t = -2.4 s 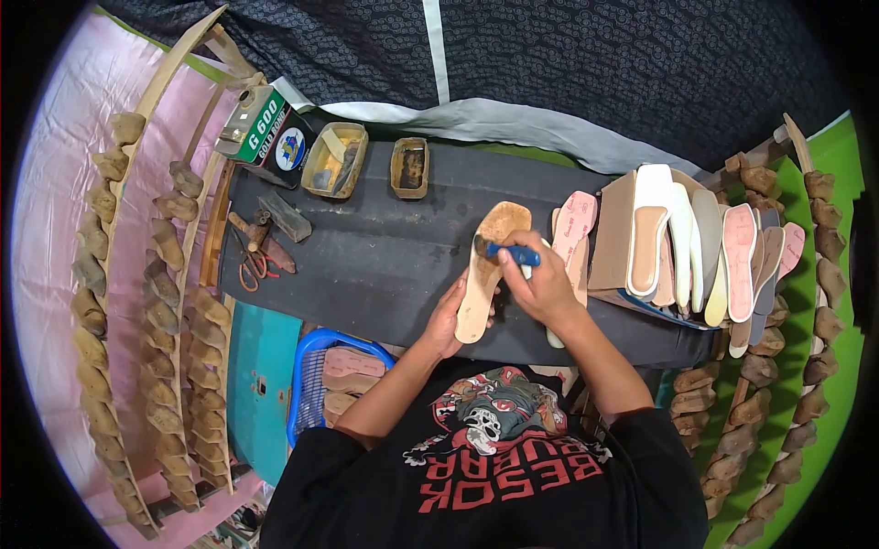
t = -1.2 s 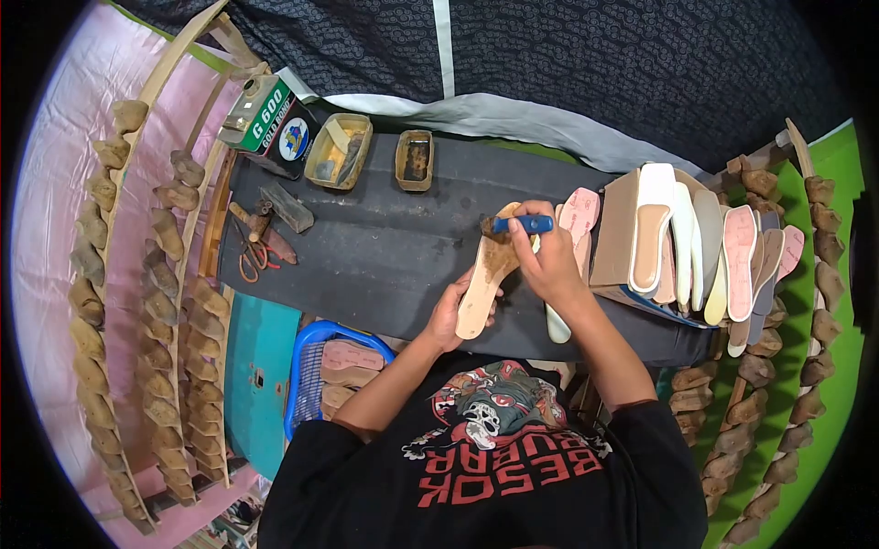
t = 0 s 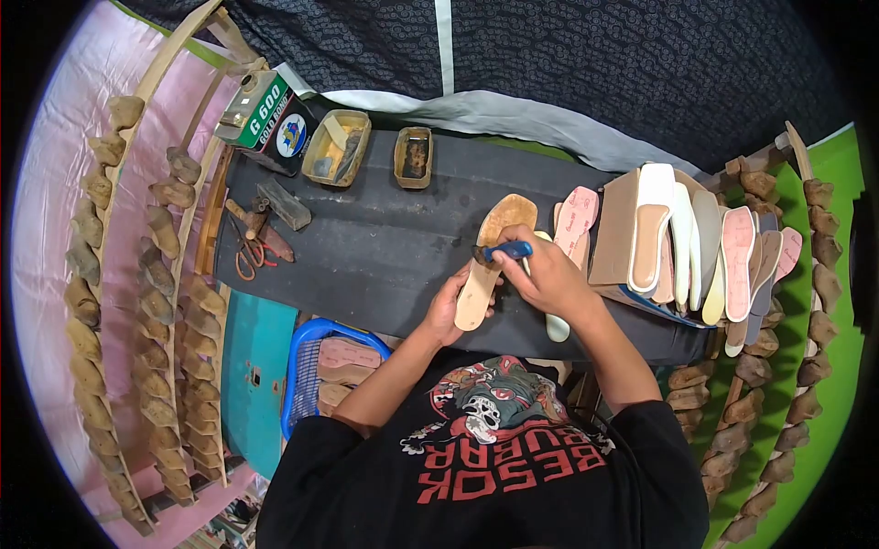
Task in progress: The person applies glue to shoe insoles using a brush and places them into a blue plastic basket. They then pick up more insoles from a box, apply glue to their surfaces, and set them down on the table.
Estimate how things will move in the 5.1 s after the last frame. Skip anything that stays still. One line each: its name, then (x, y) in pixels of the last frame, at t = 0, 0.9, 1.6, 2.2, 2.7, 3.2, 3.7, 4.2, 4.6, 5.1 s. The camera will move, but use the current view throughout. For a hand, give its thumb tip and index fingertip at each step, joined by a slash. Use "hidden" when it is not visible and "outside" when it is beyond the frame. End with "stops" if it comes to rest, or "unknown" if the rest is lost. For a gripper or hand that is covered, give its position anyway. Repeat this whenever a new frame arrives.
tan glue-coated insole: (490, 264) (487, 254) (492, 244) (495, 245) (501, 244) (477, 242) (445, 259) (394, 257) (417, 238) (477, 223)
blue-handled glue brush: (503, 251) (507, 258) (523, 257) (540, 241) (531, 263) (539, 228) (473, 173) (412, 156) (440, 154) (469, 249)
left hand: (465, 271)/(489, 258) (458, 265)/(485, 266) (462, 255)/(491, 253) (465, 260)/(493, 254) (471, 260)/(499, 255) (449, 256)/(476, 251) (419, 270)/(443, 268) (371, 273)/(396, 273) (390, 248)/(416, 247) (443, 232)/(470, 234)
right hand: (497, 259)/(507, 242) (505, 267)/(512, 249) (518, 266)/(526, 250) (534, 243)/(544, 233) (527, 263)/(535, 252) (533, 227)/(544, 217) (471, 179)/(479, 166) (409, 159)/(418, 151) (439, 150)/(444, 147) (470, 257)/(476, 244)

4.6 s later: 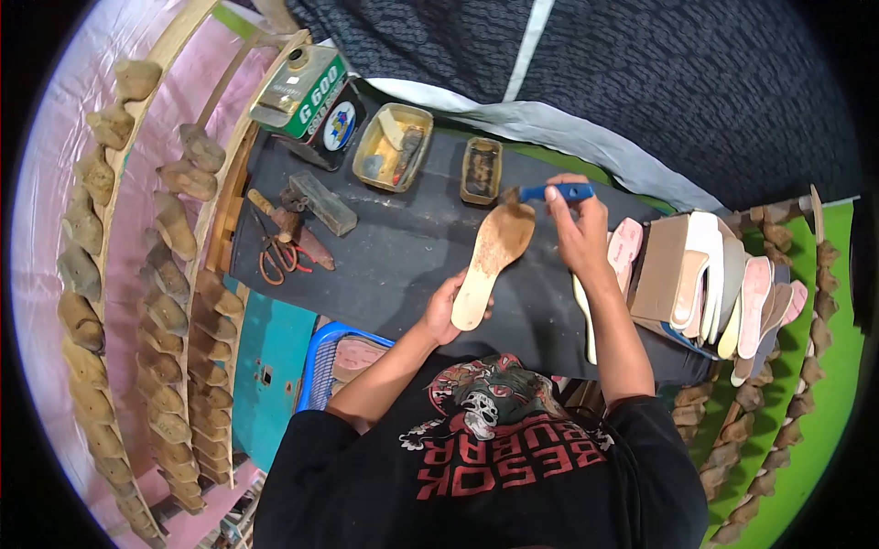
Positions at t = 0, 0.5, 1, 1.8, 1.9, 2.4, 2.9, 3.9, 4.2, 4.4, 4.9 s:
tan glue-coated insole: (489, 264) (553, 257) (559, 267) (555, 253) (557, 253) (559, 258) (559, 260) (553, 248) stops
blue-handled glue brush: (548, 194) (573, 300) (595, 296) (579, 295) (589, 286) (593, 303) (580, 323) (578, 305) (570, 318) (573, 314) (566, 323)
left hand: (460, 272)/(486, 272) (521, 263)/(544, 267) (525, 286)/(549, 268) (521, 267)/(546, 251) (521, 268)/(550, 252) (527, 270)/(550, 254) (527, 272)/(549, 256) (523, 262)/(545, 246) (523, 265)/(548, 254) stops
right hand: (549, 190)/(551, 185) (575, 308)/(579, 295) (593, 304)/(596, 289) (576, 303)/(581, 288) (584, 298)/(591, 283) (590, 310)/(596, 299) (577, 332)/(583, 317) (573, 315)/(580, 301) (565, 326)/(571, 310) (569, 321)/(575, 309) (563, 329)/(568, 316)

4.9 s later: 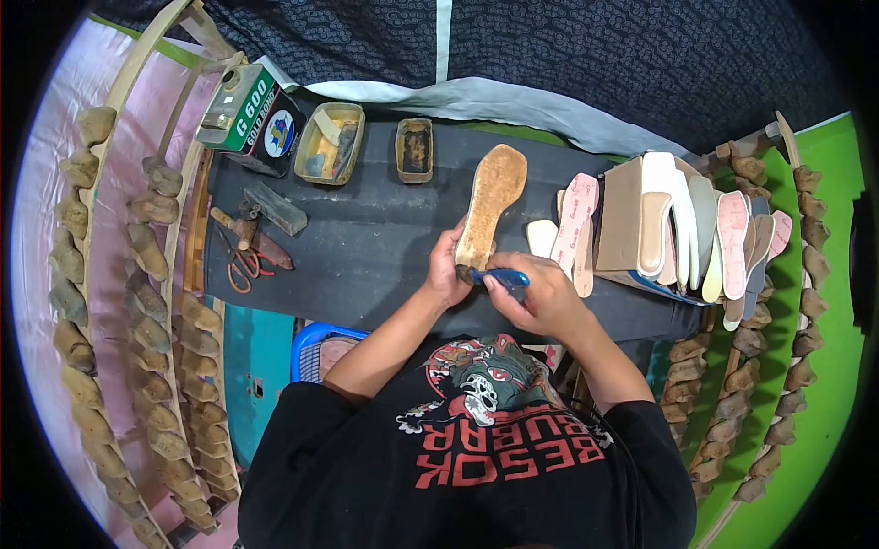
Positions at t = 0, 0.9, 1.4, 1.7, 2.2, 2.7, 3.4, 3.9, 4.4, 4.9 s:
blue-handled glue brush: (494, 276) (506, 252) (514, 229) (525, 228) (509, 276) (521, 275) (523, 272) (522, 265) (499, 278) (518, 281)
right hand: (493, 283)/(495, 268) (502, 261)/(508, 244) (509, 233)/(520, 221) (517, 231)/(527, 220) (507, 283)/(511, 269) (514, 280)/(522, 264) (518, 275)/(525, 261) (516, 275)/(524, 261) (494, 289)/(501, 272) (515, 289)/(521, 273)

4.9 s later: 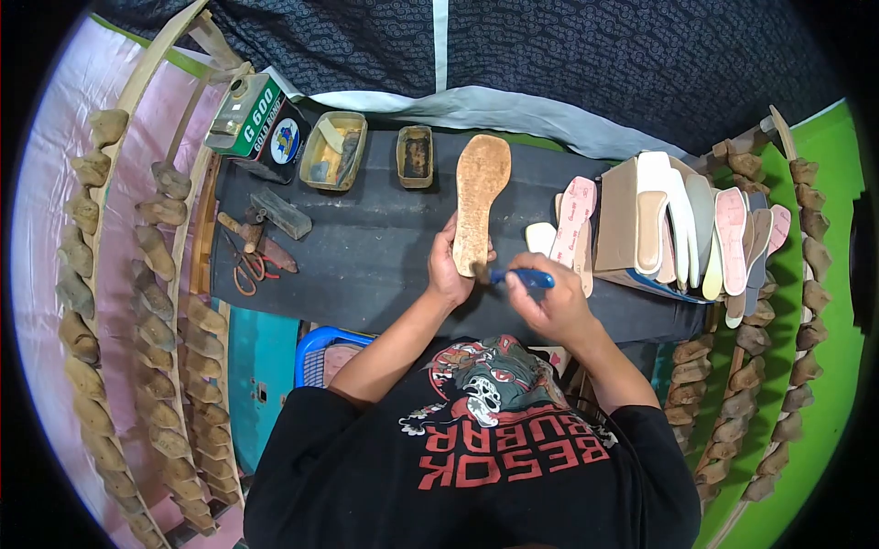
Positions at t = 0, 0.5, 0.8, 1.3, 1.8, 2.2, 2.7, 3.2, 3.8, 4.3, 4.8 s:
tan glue-coated insole: (475, 205) (479, 209) (466, 221) (431, 250) (429, 259) (436, 257) (462, 255) (484, 281) (404, 336) (361, 393) (363, 400)
blue-handled glue brush: (514, 276) (504, 258) (476, 272) (445, 167) (427, 175) stops
left hand: (451, 226)/(472, 205) (454, 233)/(474, 210) (439, 241)/(460, 220) (399, 260)/(425, 257) (392, 265)/(419, 258) (401, 258)/(428, 256) (429, 262)/(452, 253) (466, 304)/(471, 285) (404, 374)/(399, 356) (362, 421)/(356, 407) (377, 421)/(370, 414)
right hand: (509, 282)/(515, 266) (498, 270)/(507, 250) (472, 280)/(476, 265) (443, 175)/(439, 158) (420, 181)/(415, 169) (424, 185)/(428, 150) (512, 228)/(505, 224) (509, 276)/(491, 277) (416, 339)/(408, 342) (373, 409)/(359, 406) (373, 412)/(361, 405)

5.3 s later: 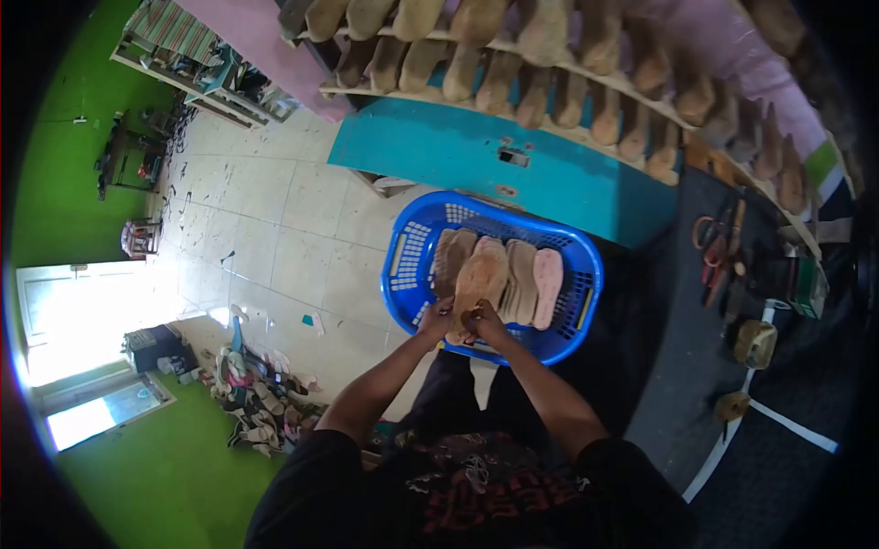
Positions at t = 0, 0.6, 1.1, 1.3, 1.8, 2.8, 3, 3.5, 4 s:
tan glue-coated insole: (475, 285) (456, 259) (453, 266) (453, 266) (453, 266) hidden hidden hidden hidden
left hand: (454, 310)/(455, 297) (449, 268)/(449, 264) (444, 315)/(446, 302) (490, 348)/(499, 332) (582, 410)/(600, 389) (659, 471)/(662, 467) (662, 476)/(662, 471) (651, 502)/(653, 492) (646, 494)/(649, 490)
right hand: (464, 313)/(471, 298) (449, 280)/(461, 260) (493, 328)/(490, 319) (513, 341)/(511, 326) (587, 417)/(605, 392) (634, 487)/(646, 482) (634, 506)/(645, 509) (634, 518)/(642, 528) (626, 509)/(630, 515)

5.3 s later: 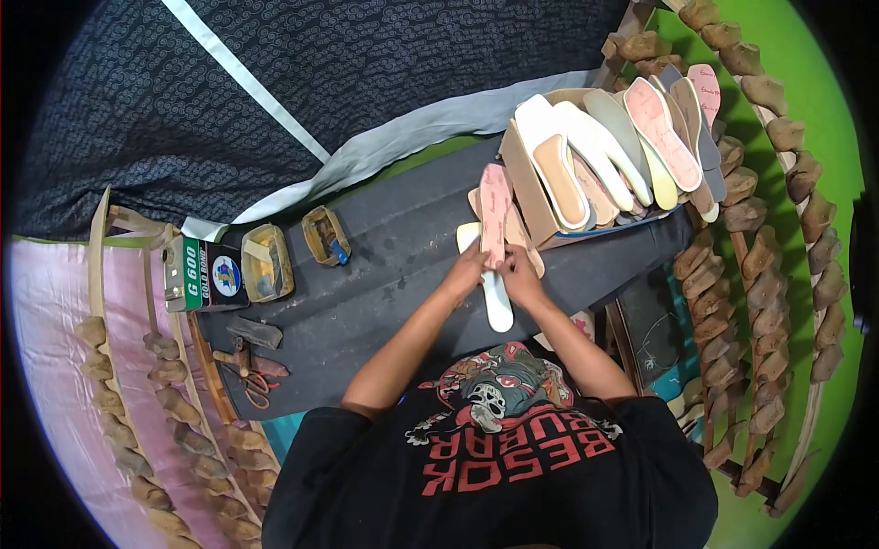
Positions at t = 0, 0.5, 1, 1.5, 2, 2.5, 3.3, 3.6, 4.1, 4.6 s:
blue-handled glue brush: (335, 248) (335, 248) (335, 248) (335, 248) (340, 250) (340, 242) (363, 242) (361, 268) (379, 275) (381, 283)
pink insole with red print: (493, 215) (454, 247) (426, 262) (393, 299) (360, 325) (358, 326) (376, 312) (379, 313) (386, 310) (391, 307)
left hand: (487, 253)/(482, 236) (436, 254)/(465, 257) (399, 264)/(433, 262) (366, 304)/(397, 299) (338, 333)/(363, 326) (337, 335)/(360, 323) (351, 320)/(379, 314) (354, 320)/(384, 315) (361, 316)/(391, 313) (366, 313)/(396, 309)
right hand: (497, 260)/(502, 249) (463, 292)/(462, 286) (458, 264)/(456, 256) (401, 258)/(398, 246) (344, 264)/(334, 241) (332, 251)/(330, 241) (357, 250)/(360, 242) (354, 274)/(361, 267) (373, 281)/(379, 273) (374, 289)/(384, 281)

